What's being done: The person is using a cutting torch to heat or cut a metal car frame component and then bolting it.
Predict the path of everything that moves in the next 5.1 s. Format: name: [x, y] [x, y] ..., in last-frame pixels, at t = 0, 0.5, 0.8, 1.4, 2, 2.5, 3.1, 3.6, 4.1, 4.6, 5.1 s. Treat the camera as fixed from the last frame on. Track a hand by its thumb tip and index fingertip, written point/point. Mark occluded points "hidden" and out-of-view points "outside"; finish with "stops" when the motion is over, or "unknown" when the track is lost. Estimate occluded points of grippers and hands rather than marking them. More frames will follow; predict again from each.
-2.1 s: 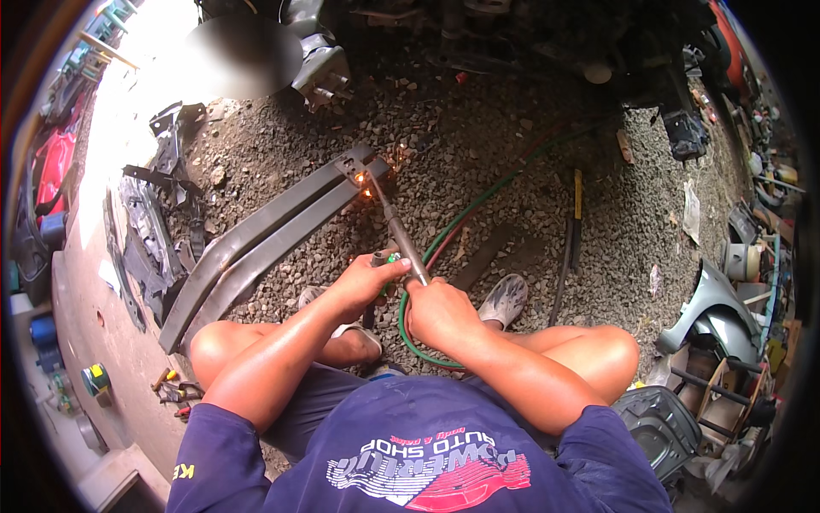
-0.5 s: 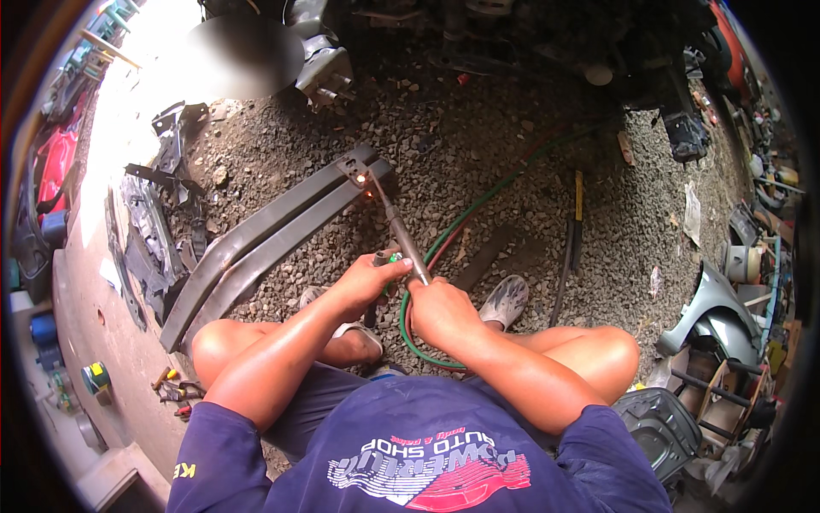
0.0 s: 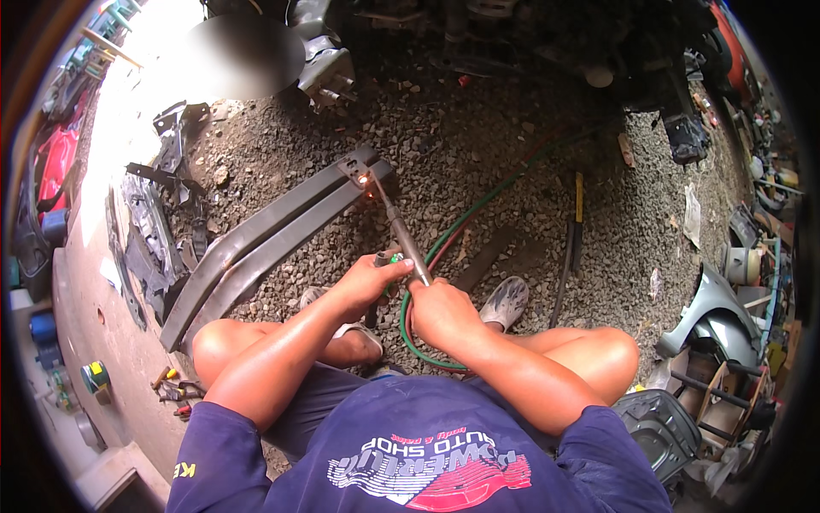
metal cutting torch with hoses: [407, 242] [408, 243] [408, 243] [407, 241] [403, 238] [472, 208] [519, 235] [497, 250] stops
green lighter: [397, 258] [397, 258] [398, 258] [398, 258] [392, 256] [394, 268] [391, 274] [424, 296] [416, 323] [412, 340] [412, 340]
small dark hammer: [382, 260] [382, 260] [383, 261] [383, 260] [377, 259] [378, 268] [370, 267] [404, 275] [404, 308] [462, 337] [449, 294]
left hand: [412, 263]/[411, 255] [412, 265]/[412, 257] [411, 265]/[411, 256] [412, 263]/[412, 255] [408, 260]/[406, 249] [403, 280]/[407, 262] [391, 280]/[395, 269] [417, 288]/[423, 278] [419, 326]/[411, 317] [421, 298]/[415, 291] [198, 318]/[169, 280]
right hand: [427, 303]/[423, 295] [426, 306]/[423, 296] [423, 306]/[422, 296] [427, 302]/[422, 293] [424, 297]/[419, 287] [477, 255]/[468, 231] [508, 254]/[513, 248] [407, 255]/[394, 263] [441, 292]/[440, 290] [450, 336]/[454, 329] [438, 305]/[435, 304]

